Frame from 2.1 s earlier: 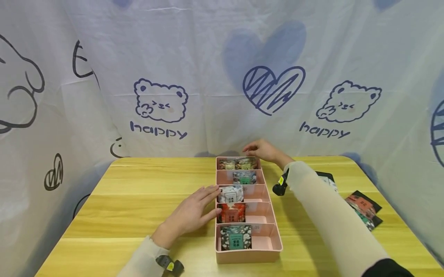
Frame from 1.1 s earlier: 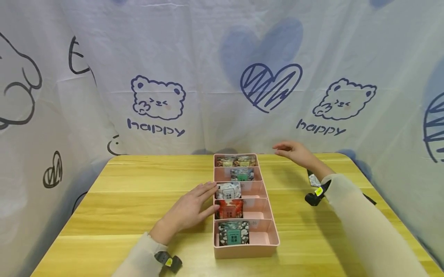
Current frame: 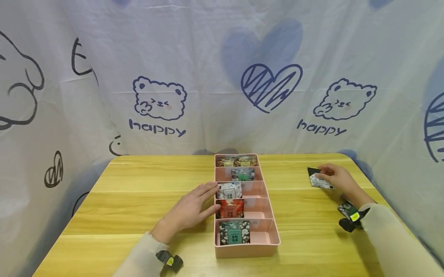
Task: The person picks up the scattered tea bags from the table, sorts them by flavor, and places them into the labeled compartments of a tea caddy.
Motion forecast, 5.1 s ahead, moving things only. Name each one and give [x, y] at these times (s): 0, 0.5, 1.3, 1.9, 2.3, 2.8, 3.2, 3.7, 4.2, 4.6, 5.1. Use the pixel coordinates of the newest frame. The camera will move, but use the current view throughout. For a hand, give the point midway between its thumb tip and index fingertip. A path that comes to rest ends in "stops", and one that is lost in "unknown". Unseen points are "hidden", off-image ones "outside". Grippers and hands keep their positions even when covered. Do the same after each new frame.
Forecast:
white and black tea bag: [320, 178] [320, 178] [318, 182] [317, 182] [318, 181] [313, 174] [310, 170] [301, 171] [288, 169] [279, 169] [269, 171]
right hand: [310, 169] [315, 176] [315, 178] [319, 183] [316, 184] [315, 173] [309, 161] [298, 158] [285, 156] [275, 156] [264, 157]

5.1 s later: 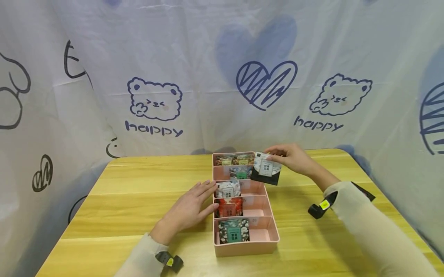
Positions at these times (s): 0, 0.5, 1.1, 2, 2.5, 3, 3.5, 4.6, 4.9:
white and black tea bag: [266, 168] [256, 173] [248, 178] [249, 185] [247, 189] stops
right hand: [261, 155] [250, 160] [240, 164] [244, 172] [246, 172] [258, 170] [275, 173] [327, 183] [336, 187]

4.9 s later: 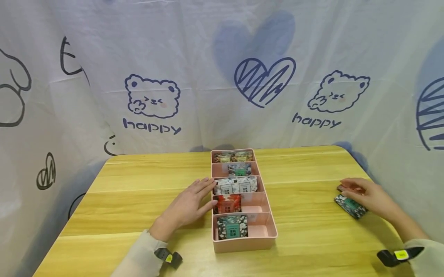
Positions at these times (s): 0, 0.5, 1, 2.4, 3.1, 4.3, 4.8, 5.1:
red and black tea bag: [352, 189] [352, 189] [353, 190] [347, 198] [353, 207] [329, 186] [307, 180] [295, 181]
right hand: [333, 184] [341, 187] [338, 181] [327, 186] [328, 191] [320, 170] [303, 166] [293, 167]

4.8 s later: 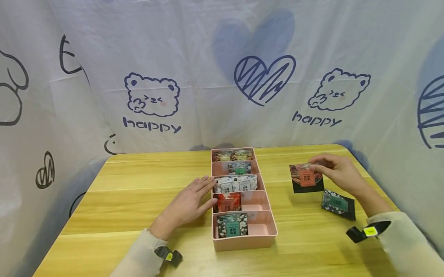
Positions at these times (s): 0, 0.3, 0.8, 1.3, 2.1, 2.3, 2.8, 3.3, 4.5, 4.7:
red and black tea bag: [307, 178] [295, 179] [277, 183] [261, 188] [250, 190] [249, 189] [252, 198] [251, 202] stops
right hand: [303, 164] [293, 165] [276, 167] [259, 171] [247, 172] [247, 173] [251, 184] [254, 183] [307, 176] [314, 177]

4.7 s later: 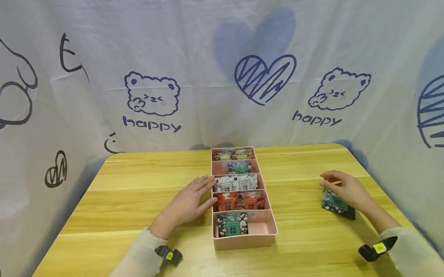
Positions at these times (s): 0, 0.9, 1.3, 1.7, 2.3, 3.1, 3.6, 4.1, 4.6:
green and black floral tea bag: [338, 204] [338, 205] [338, 206] [343, 208] [338, 201] [310, 195] [291, 199] [275, 198] [261, 205]
right hand: [314, 177] [317, 190] [316, 192] [318, 193] [317, 185] [293, 179] [277, 180] [262, 184] [248, 188]

